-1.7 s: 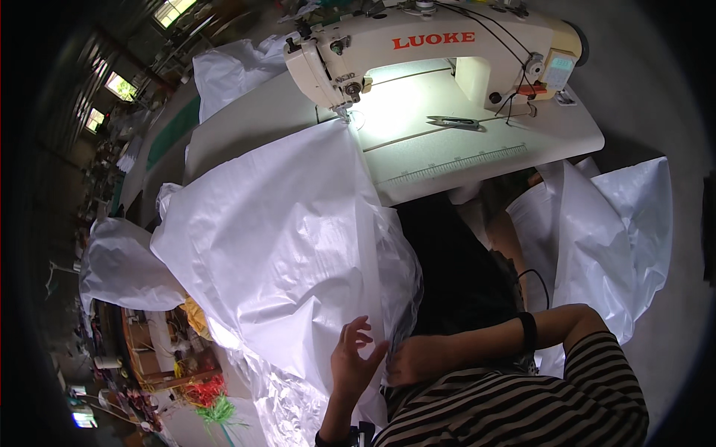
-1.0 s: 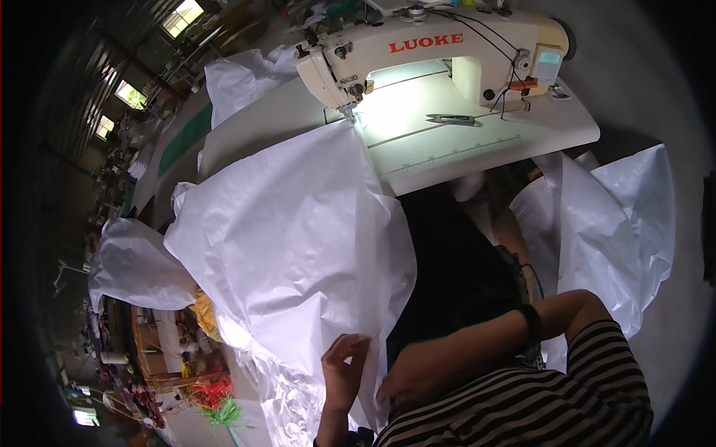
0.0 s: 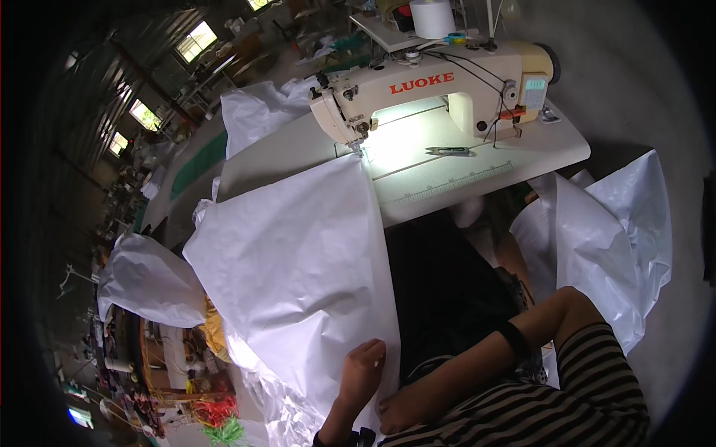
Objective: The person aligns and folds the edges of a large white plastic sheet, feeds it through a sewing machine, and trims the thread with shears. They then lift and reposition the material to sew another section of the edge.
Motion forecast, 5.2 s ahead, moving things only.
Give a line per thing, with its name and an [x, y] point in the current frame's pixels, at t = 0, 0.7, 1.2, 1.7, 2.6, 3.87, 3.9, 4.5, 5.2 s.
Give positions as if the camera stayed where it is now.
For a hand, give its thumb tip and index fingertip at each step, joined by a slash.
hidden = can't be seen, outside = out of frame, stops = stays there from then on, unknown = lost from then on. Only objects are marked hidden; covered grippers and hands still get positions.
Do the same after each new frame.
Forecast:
large white plastic sheet: [304, 285] [294, 258] [295, 235] [289, 217] [302, 238] [306, 248] [306, 247] [305, 239] [296, 224]
left hand: [384, 355]/[385, 352] [403, 353]/[404, 350] [398, 322]/[398, 317] [379, 236]/[381, 232] [363, 311]/[347, 285] [363, 353]/[362, 337] [365, 347]/[362, 331] [385, 343]/[388, 333] [397, 330]/[395, 332]
right hand: [405, 429]/[398, 428] [366, 272]/[366, 245] [391, 247]/[389, 217] [377, 204]/[375, 183] [373, 324]/[383, 320] [382, 342]/[379, 337] [382, 342]/[380, 337] [404, 351]/[407, 345] [371, 256]/[372, 232]

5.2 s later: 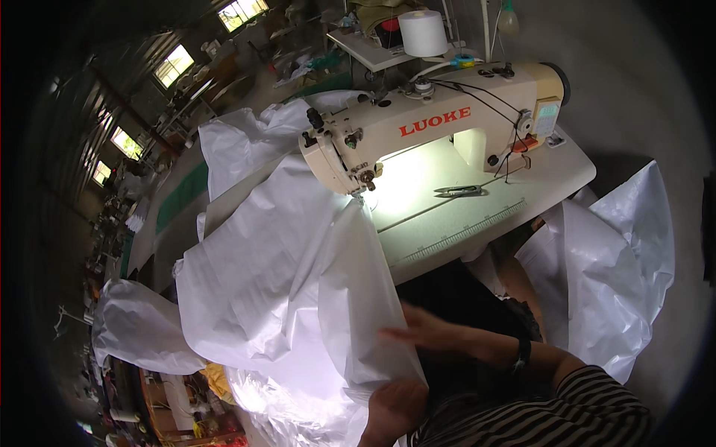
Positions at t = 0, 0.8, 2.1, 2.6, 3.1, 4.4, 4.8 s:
large white plastic sheet: [300, 293] [286, 272] [308, 289] [314, 286] [313, 289] [309, 287] [303, 282]
left hand: [424, 392]/[423, 396] [389, 289]/[390, 293] [354, 334]/[347, 332] [411, 343]/[407, 338] [396, 347]/[392, 346] [397, 360]/[386, 358] [307, 400]/[290, 396]
right hand: [388, 321]/[385, 291] [377, 246]/[377, 230] [402, 326]/[383, 318] [428, 373]/[428, 366] [433, 372]/[444, 360] [435, 308]/[422, 281] [419, 321]/[403, 293]

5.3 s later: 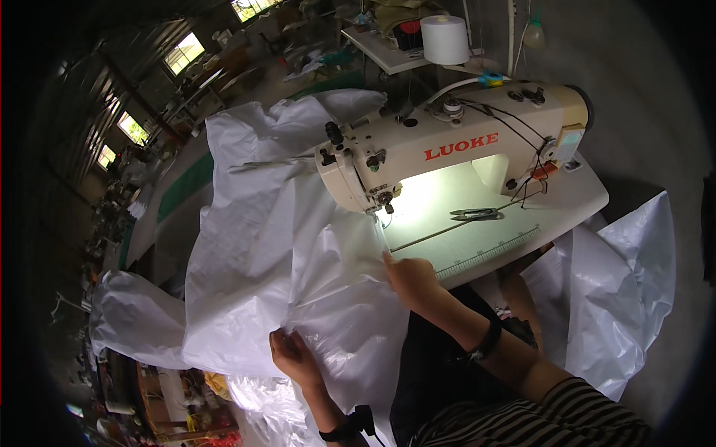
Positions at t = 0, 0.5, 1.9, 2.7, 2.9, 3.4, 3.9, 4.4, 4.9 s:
large white plastic sheet: [289, 285] [290, 280] [277, 303] [266, 297] [272, 294] [283, 297] [285, 309] [301, 303] [299, 306]
left hand: [294, 334]/[289, 334] [284, 304]/[279, 302] [419, 394]/[416, 374] [349, 396]/[350, 384] [261, 327]/[248, 307] [269, 330]/[259, 319] [252, 362]/[266, 374] [256, 354]/[242, 339] [364, 379]/[362, 378]
right hand: [396, 275]/[386, 249] [399, 277]/[390, 255] [338, 338]/[324, 329] [477, 406]/[476, 372] [424, 378]/[435, 331] [437, 354]/[438, 338] [419, 347]/[413, 325] [445, 394]/[452, 385] [394, 395]/[386, 387]

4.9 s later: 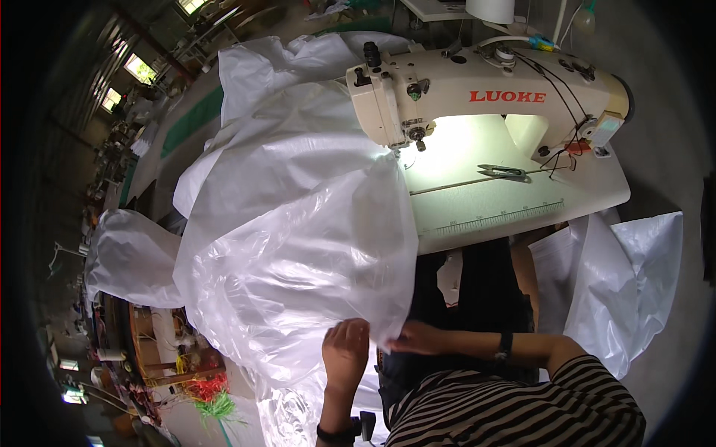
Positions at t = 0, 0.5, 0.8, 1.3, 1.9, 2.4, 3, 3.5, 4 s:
large white plastic sheet: [302, 244] [309, 249] [298, 248] [301, 248] [308, 276] [323, 267] [324, 266] [320, 263] [316, 260]
left hand: [363, 330]/[362, 329] [436, 348]/[438, 342] [308, 273]/[293, 249] [193, 256]/[190, 247] [431, 377]/[436, 373] [357, 238]/[348, 206] [408, 237]/[409, 207] [409, 213]/[404, 185] [399, 200]/[400, 178]
right hand: [390, 351]/[383, 341] [436, 316]/[437, 307] [430, 304]/[434, 302] [429, 304]/[435, 302] [453, 291]/[459, 278] [426, 325]/[439, 332] [431, 273]/[426, 269] [443, 261]/[439, 238] [415, 199]/[424, 198]

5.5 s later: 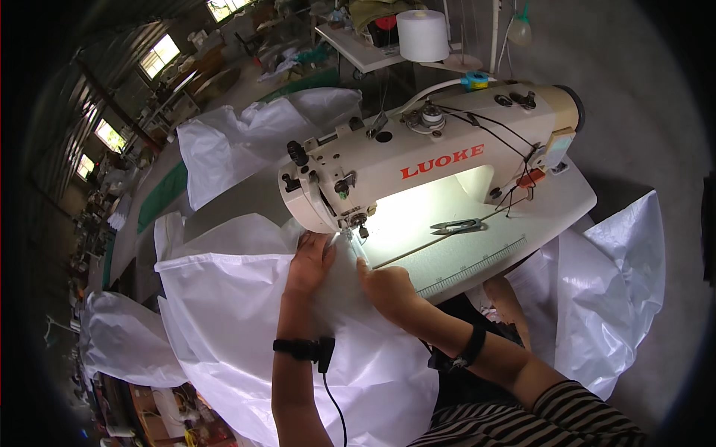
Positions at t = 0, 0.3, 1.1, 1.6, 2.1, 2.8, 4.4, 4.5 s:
large white plastic sheet: [291, 330] [296, 330] [295, 343] [291, 349] [289, 349] [292, 355] stops
left hand: [331, 250]/[328, 233] [323, 236]/[322, 220] [358, 396]/[353, 383] [339, 428]/[340, 422] [348, 432]/[346, 428] [387, 435]/[380, 430] [402, 445]/[401, 441] [410, 446]/[410, 442]
right hand: [373, 279]/[364, 260] [369, 276]/[358, 256] [405, 423]/[398, 413] [398, 380]/[395, 372] [400, 377]/[402, 375] [415, 446]/[418, 441] [416, 416]/[409, 412] [405, 407]/[398, 403]

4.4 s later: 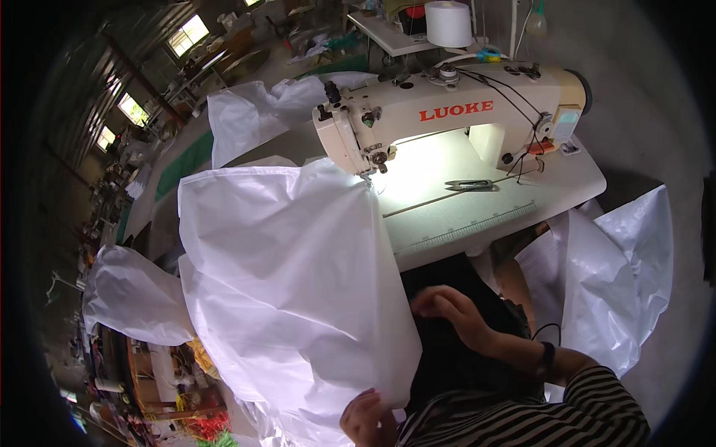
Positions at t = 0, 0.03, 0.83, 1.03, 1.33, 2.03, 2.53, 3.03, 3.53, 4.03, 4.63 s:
large white plastic sheet: [296, 291] [297, 291] [287, 266] [285, 259] [282, 250] [291, 268] [308, 275] [301, 274] [303, 269] stops
left hand: [398, 402]/[397, 396] [406, 403]/[407, 397] [403, 337]/[412, 328] [393, 297]/[396, 295] [382, 253]/[384, 247] [325, 299]/[307, 272] [361, 347]/[345, 314] [312, 332]/[311, 330] [383, 358]/[379, 351] [392, 363]/[387, 352] [410, 362]/[409, 358]
right hand: [416, 371]/[409, 368] [405, 362]/[398, 359] [400, 276]/[395, 247] [392, 257]/[388, 234] [380, 221]/[380, 214] [396, 335]/[398, 329] [439, 312]/[442, 313] [377, 323]/[379, 326] [419, 366]/[421, 361] [422, 381]/[428, 367] [419, 395]/[422, 384]

